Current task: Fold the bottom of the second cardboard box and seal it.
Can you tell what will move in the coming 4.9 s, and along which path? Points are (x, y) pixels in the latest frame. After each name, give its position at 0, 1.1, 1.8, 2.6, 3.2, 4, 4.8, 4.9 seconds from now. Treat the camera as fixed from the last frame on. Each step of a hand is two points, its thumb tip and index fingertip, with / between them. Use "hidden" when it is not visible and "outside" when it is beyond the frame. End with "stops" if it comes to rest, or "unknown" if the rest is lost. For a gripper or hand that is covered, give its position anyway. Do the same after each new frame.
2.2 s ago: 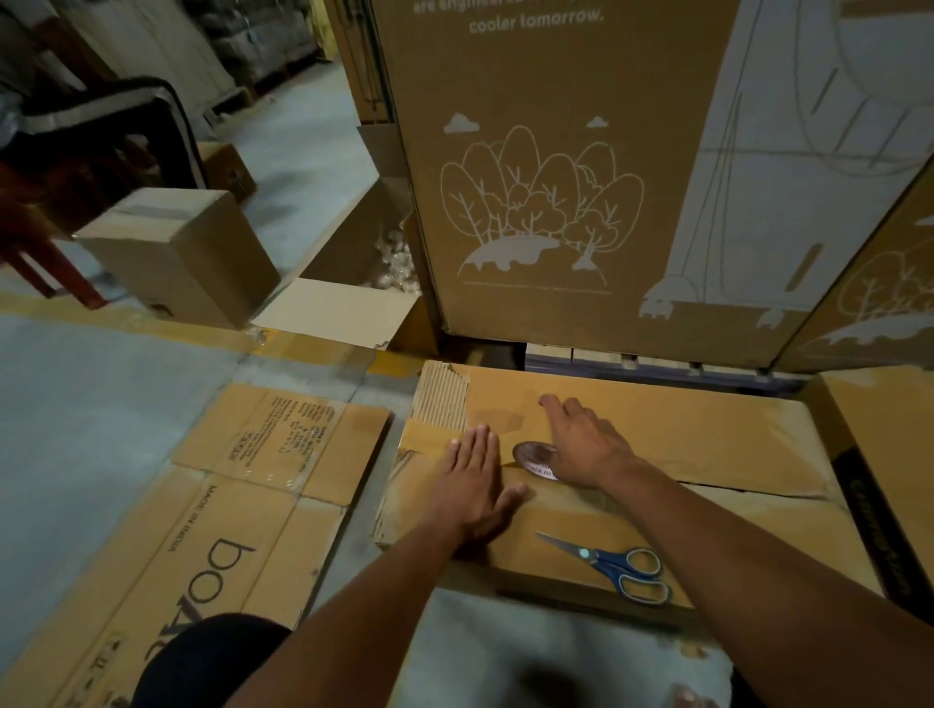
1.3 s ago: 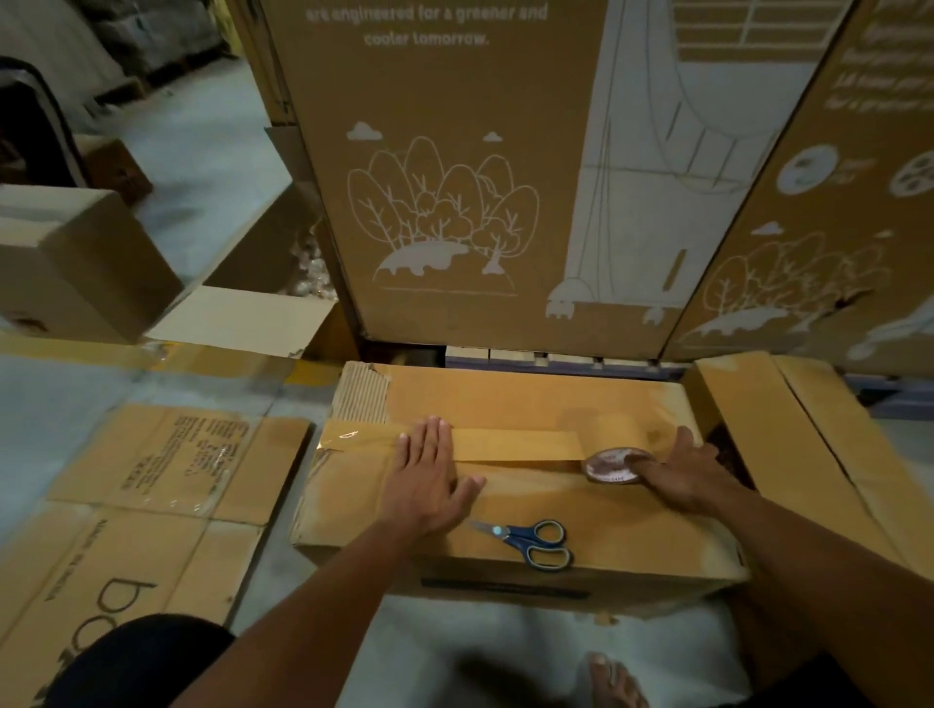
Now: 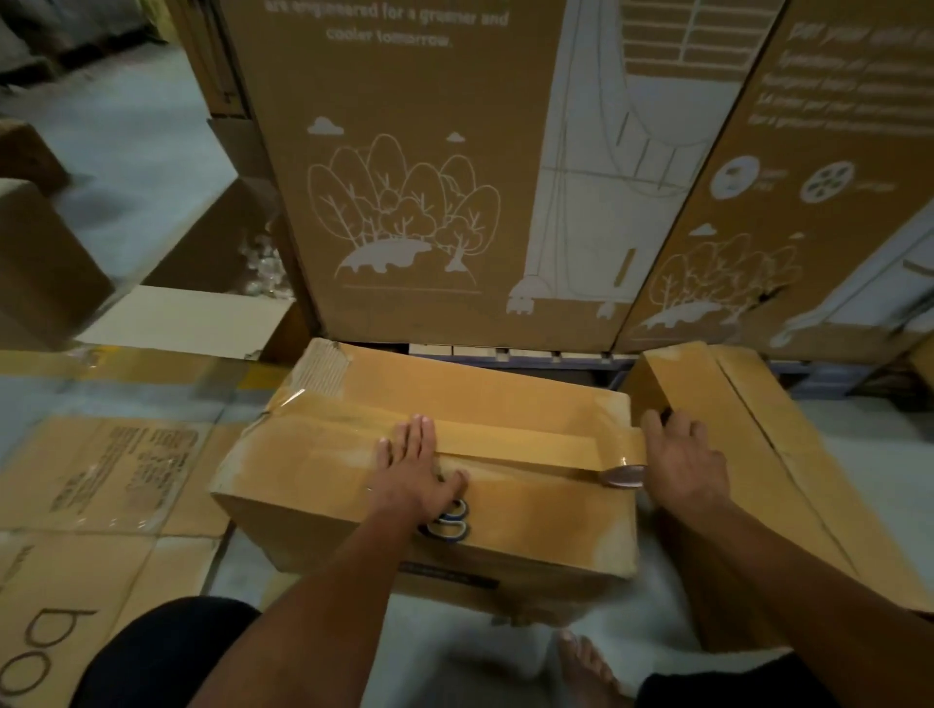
long brown cardboard box with torn corner: (438, 467) (429, 461) (459, 480) stops
roll of brown packing tape: (626, 458) (691, 483) (653, 493) (662, 493) stops
blue-handled scissors: (442, 518) (442, 518) (442, 518) (442, 518) (442, 518) (575, 503) (720, 523) (725, 525)
left hand: (464, 466)/(426, 414) (651, 489)/(617, 417) (576, 466)/(554, 420) (356, 431)/(329, 401) (420, 449)/(402, 418) (565, 500)/(560, 497) (682, 488)/(680, 494) (686, 492)/(689, 501)
right hand: (639, 468)/(652, 427) (704, 468)/(720, 440) (672, 493)/(674, 456) (387, 457)/(411, 428) (446, 453)/(453, 441) (621, 511)/(619, 477) (724, 532)/(725, 531) (720, 535)/(723, 531)

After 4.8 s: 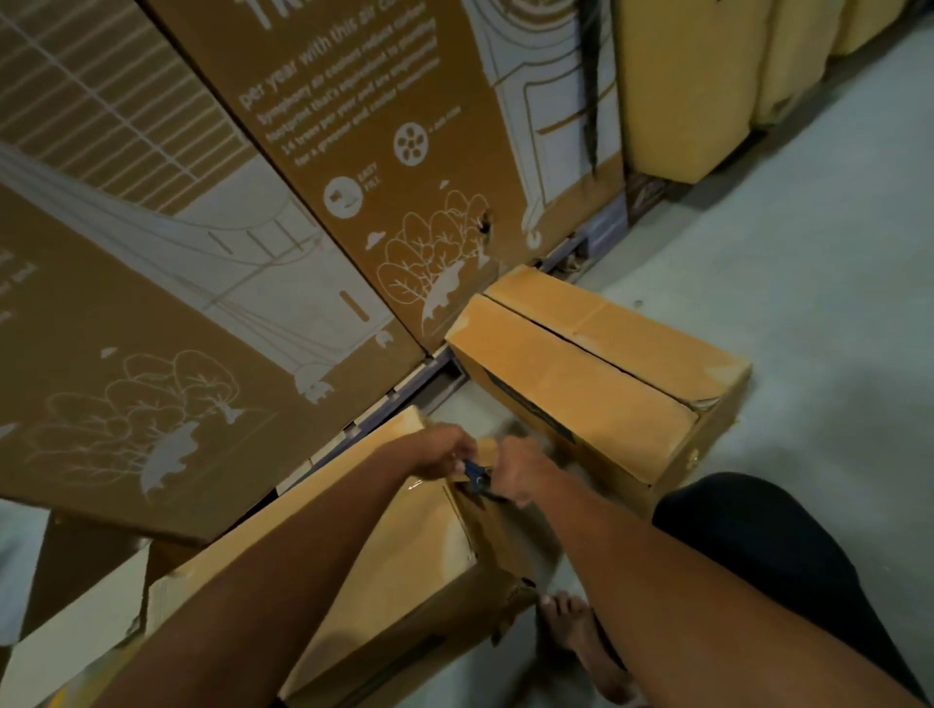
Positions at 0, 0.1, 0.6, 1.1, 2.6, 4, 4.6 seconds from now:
roll of brown packing tape: (486, 453) (486, 453) (486, 453) (486, 462) (493, 460) (383, 441) (385, 423)
blue-handled scissors: (477, 476) (483, 474) (486, 512) (480, 509) (478, 513) (384, 550) (398, 552)
left hand: (458, 462)/(469, 462) (464, 461)/(479, 461) (466, 418)/(458, 422) (471, 451)/(446, 453) (462, 461)/(459, 458) (359, 437)/(353, 428) (354, 426)/(348, 418)
right hand: (486, 479)/(499, 471) (485, 484)/(498, 472) (490, 520)/(490, 513) (470, 509)/(483, 533) (466, 520)/(466, 524) (396, 550)/(398, 541) (418, 491)/(434, 466)

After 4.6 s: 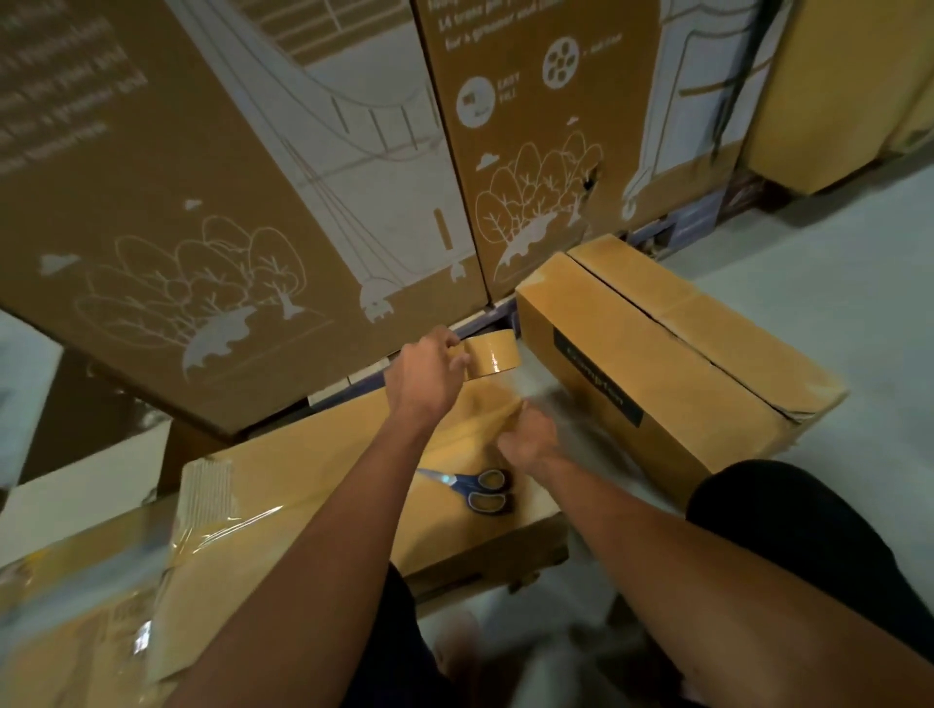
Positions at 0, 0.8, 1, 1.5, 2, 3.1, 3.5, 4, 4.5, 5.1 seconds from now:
roll of brown packing tape: (490, 353) (552, 431) (557, 433) (576, 425) (574, 461) (560, 477) (556, 483) (554, 482) (546, 500) (557, 606)
left hand: (462, 348)/(454, 339) (532, 420)/(523, 415) (531, 410)/(528, 414) (515, 348)/(515, 351) (517, 324)/(511, 322) (498, 335)/(495, 334) (499, 342)/(496, 342) (499, 333)/(502, 316) (525, 353)/(497, 339) (505, 352)/(497, 338)
right hand: (502, 431)/(517, 411) (535, 447)/(556, 389) (546, 448)/(574, 403) (564, 404)/(589, 383) (561, 449)/(568, 416) (541, 443)/(557, 405) (536, 445)/(555, 407) (540, 457)/(557, 405) (540, 459)/(575, 438) (553, 592)/(568, 581)

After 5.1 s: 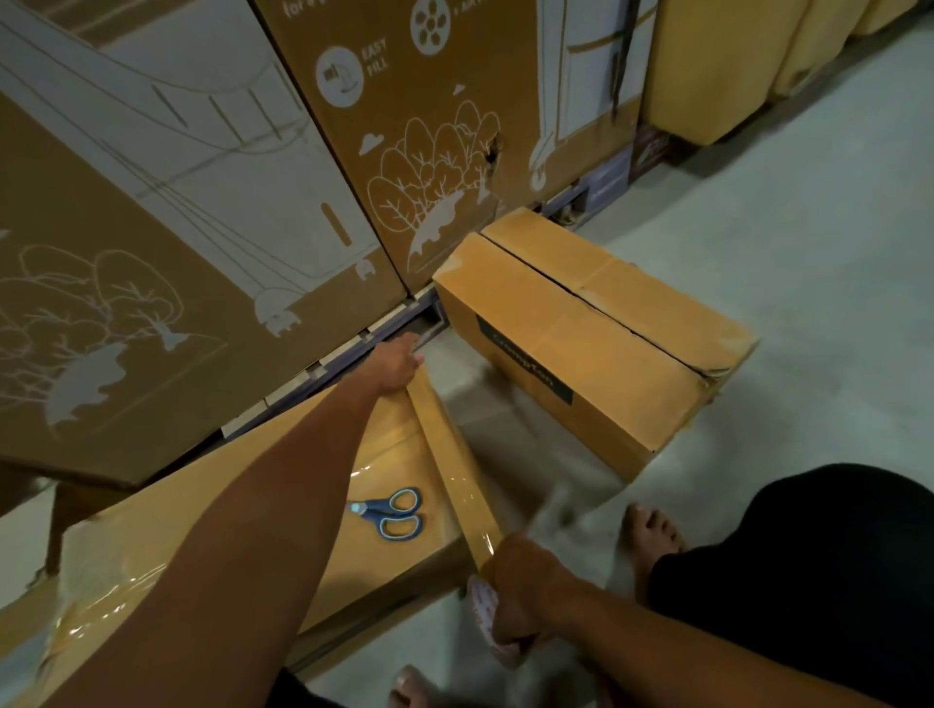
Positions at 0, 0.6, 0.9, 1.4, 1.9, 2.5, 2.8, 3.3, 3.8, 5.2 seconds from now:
roll of brown packing tape: (501, 616) (507, 579) (507, 579) (507, 579) (507, 579) (507, 579) (507, 579) (507, 579) (506, 582) (513, 617)
blue-handled scissors: (379, 511) (379, 511) (379, 511) (379, 511) (379, 511) (379, 511) (390, 552) (496, 545) (549, 539) (551, 544)
left hand: (420, 353)/(412, 337) (417, 358)/(417, 338) (415, 358)/(418, 363) (411, 363)/(411, 373) (409, 362)/(413, 348) (358, 491)/(334, 477) (380, 523)/(336, 502) (483, 521)/(477, 524) (495, 579)/(472, 580) (494, 579)/(500, 584)
right hand: (486, 614)/(504, 594) (467, 520)/(484, 487) (454, 487)/(460, 467) (411, 393)/(416, 403) (437, 457)/(446, 446) (458, 516)/(461, 493) (439, 560)/(451, 545) (512, 578)/(526, 567) (555, 559)/(581, 557) (556, 587)/(571, 561)

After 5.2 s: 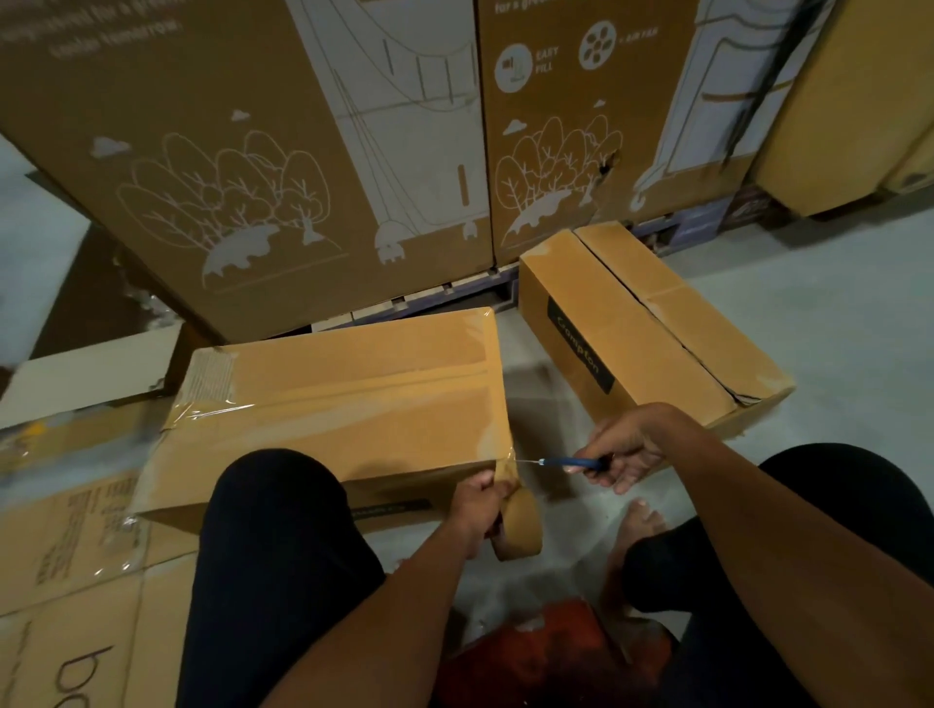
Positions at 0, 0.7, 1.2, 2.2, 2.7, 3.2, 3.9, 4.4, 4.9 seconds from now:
long brown cardboard box with torn corner: (336, 416) (336, 416) (336, 416) (336, 416) (352, 422) (364, 424) (349, 419) (328, 417) (377, 402)
roll of brown packing tape: (517, 524) (524, 535) (435, 427) (415, 424) stops
blue-handled scissors: (572, 463) (567, 447) (460, 402) (454, 300) stops
left hand: (515, 483)/(519, 487) (540, 497)/(538, 503) (413, 397)/(424, 402) (370, 420)/(371, 413) (345, 436)/(346, 431) (257, 460)/(239, 437) (234, 457)/(181, 454) (249, 507)/(171, 510) (270, 504)/(220, 513)
right hand: (572, 481)/(584, 481) (590, 452)/(587, 456) (469, 415)/(495, 425) (505, 454)/(478, 418) (498, 465)/(479, 413) (475, 470)/(484, 403) (362, 478)/(326, 453) (365, 439)/(320, 413) (432, 404)/(390, 372)

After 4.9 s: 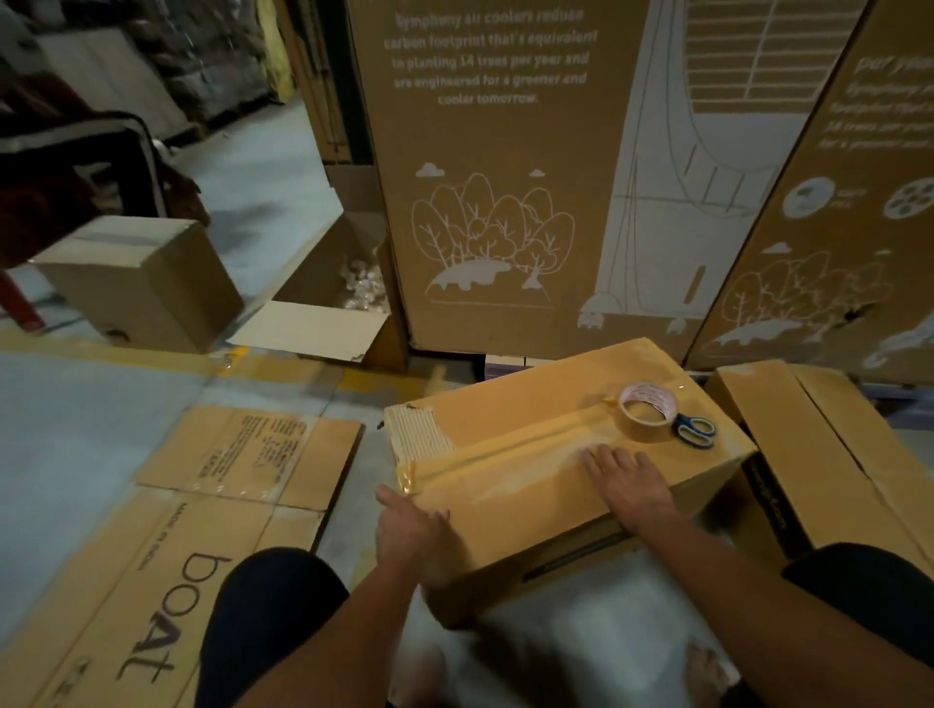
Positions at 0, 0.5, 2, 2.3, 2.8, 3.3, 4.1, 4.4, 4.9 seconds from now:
long brown cardboard box with torn corner: (555, 460) (571, 479) (601, 469) (606, 470) stops
roll of brown packing tape: (647, 412) (647, 412) (698, 384) (686, 393) (507, 600) (359, 669) (506, 647) (494, 640) (491, 623)
left hand: (444, 514)/(398, 500) (452, 493)/(426, 530) (491, 507)/(488, 520) (494, 507)/(480, 515) (504, 461)/(501, 447) (476, 465)/(478, 469) (444, 447)/(454, 441) (454, 436)/(458, 437) (449, 435)/(455, 435)
right hand: (620, 488)/(587, 439) (640, 518)/(606, 457) (696, 429)/(706, 402) (679, 418)/(673, 405) (543, 495)/(537, 488) (483, 511)/(510, 501) (528, 591)/(576, 600) (518, 589)/(568, 599) (514, 580)/(561, 598)

